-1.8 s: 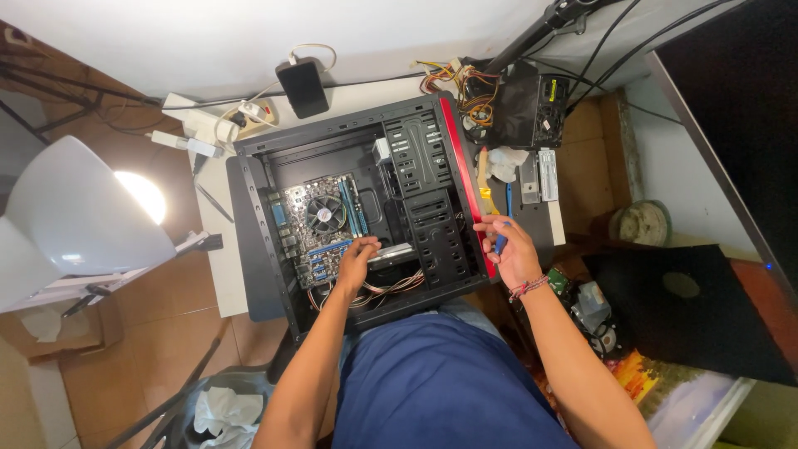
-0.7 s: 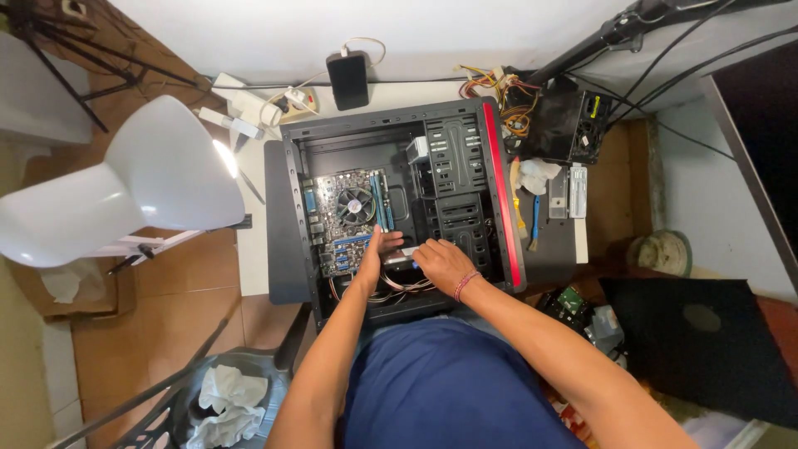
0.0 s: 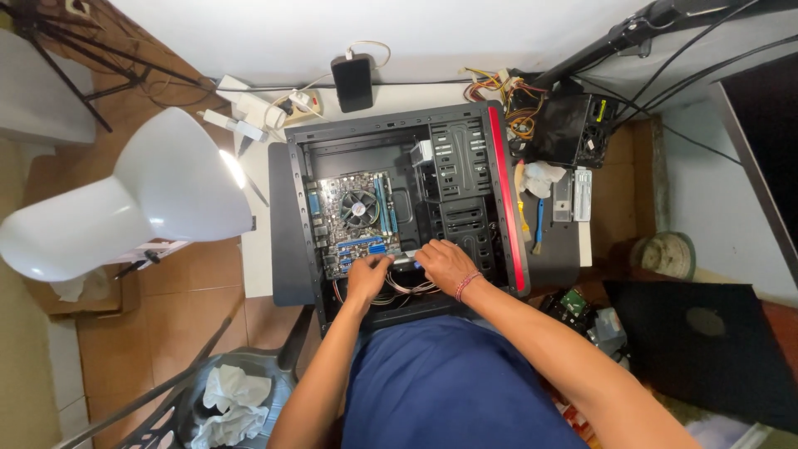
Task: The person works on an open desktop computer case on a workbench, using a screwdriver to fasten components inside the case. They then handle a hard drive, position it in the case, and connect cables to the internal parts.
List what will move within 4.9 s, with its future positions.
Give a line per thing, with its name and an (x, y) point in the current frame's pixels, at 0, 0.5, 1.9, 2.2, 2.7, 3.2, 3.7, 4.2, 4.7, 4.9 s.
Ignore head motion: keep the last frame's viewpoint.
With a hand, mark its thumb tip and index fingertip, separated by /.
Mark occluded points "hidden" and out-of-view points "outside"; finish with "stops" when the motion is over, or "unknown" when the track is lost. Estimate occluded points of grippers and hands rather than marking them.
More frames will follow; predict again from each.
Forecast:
hard drive: (405, 262) (400, 261) (417, 251) (415, 250) (418, 246) (415, 247) stops
blue-handled screwdriver: (418, 264) (413, 264) (499, 240) (487, 234) (491, 235) (503, 236) (514, 237) (507, 231) (500, 232) (500, 232)
right hand: (428, 269)/(422, 260) (426, 270)/(420, 260) (488, 235)/(493, 223) (477, 231)/(480, 217) (483, 231)/(484, 219) (494, 233)/(496, 221) (506, 232)/(506, 220) (500, 230)/(499, 216) (495, 232)/(494, 220) (496, 231)/(493, 220)

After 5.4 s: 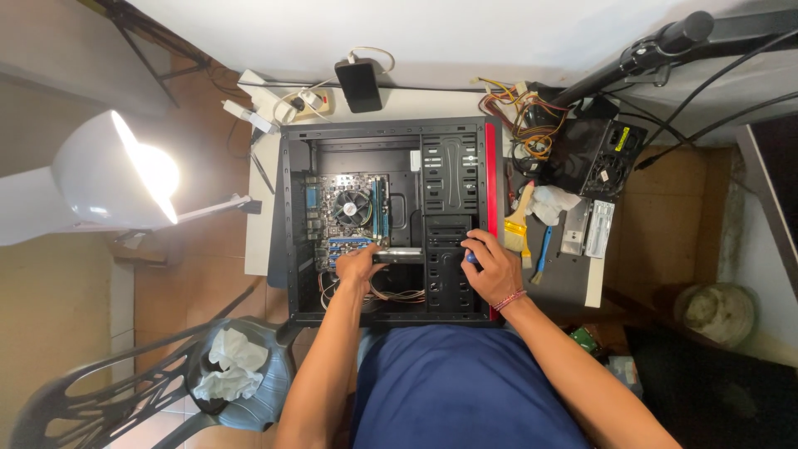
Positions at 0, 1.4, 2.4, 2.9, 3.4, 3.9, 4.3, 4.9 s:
hard drive: (397, 254) (396, 253) (388, 259) (369, 247) (373, 241) (363, 256) (352, 262) (365, 261)
left hand: (378, 245)/(376, 249) (378, 244)/(374, 245) (367, 250)/(351, 241) (369, 256)/(348, 208) (383, 274)/(323, 191) (353, 315)/(332, 226) (342, 311)/(339, 233) (347, 291)/(358, 251)
right hand: (467, 256)/(466, 244) (465, 256)/(465, 244) (467, 253)/(466, 242) (377, 291)/(380, 210) (371, 266)/(385, 211) (370, 283)/(375, 221) (341, 302)/(369, 225) (370, 256)/(375, 251)

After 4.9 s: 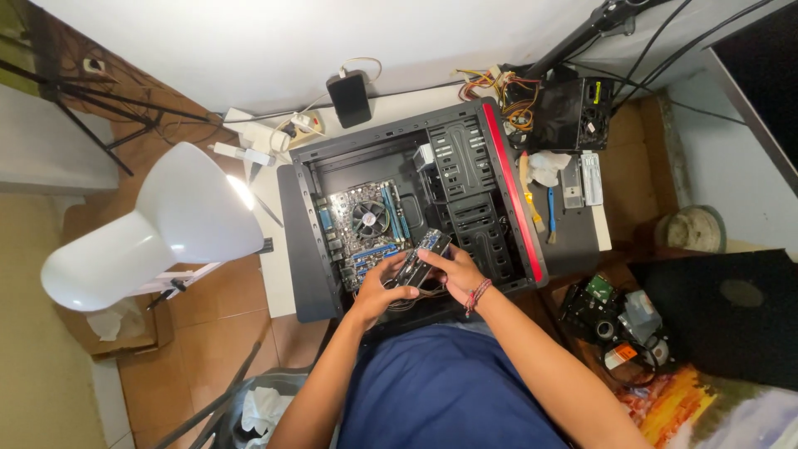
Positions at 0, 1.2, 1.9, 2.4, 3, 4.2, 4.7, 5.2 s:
blue-handled screwdriver: hidden (479, 280) (440, 267) (429, 258) (427, 259) (426, 259) (432, 256) (520, 222)
left hand: (415, 293)/(405, 255) (416, 275)/(402, 245) (418, 273)/(412, 243) (413, 270)/(412, 242) (417, 267)/(411, 239) (408, 263)/(401, 254) (407, 265)/(396, 254) (409, 263)/(405, 253)
right hand: (424, 254)/(424, 249) (466, 282)/(456, 273) (441, 276)/(435, 253) (442, 259)/(430, 248) (442, 257)/(430, 244) (441, 259)/(429, 246) (435, 260)/(429, 245) (509, 221)/(510, 209)

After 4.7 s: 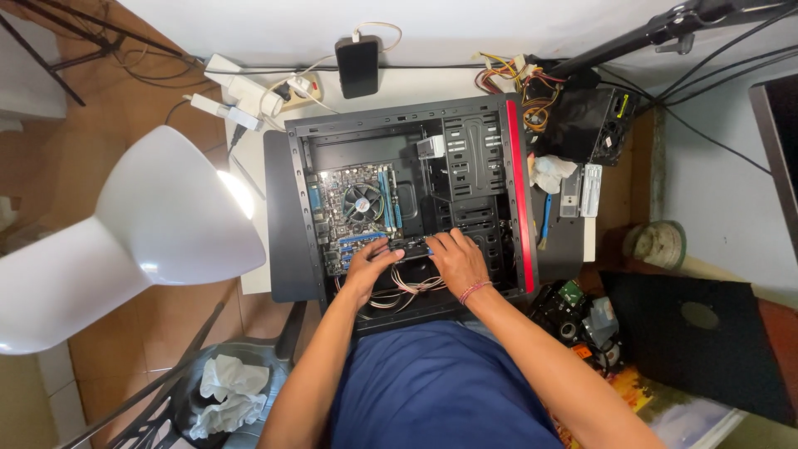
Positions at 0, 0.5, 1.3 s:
hard drive: (413, 247) (426, 246) (429, 249)
blue-handled screwdriver: (430, 252) (529, 231) (455, 261)
right hand: (433, 257)/(429, 241) (518, 228)/(521, 216) (450, 263)/(449, 240)

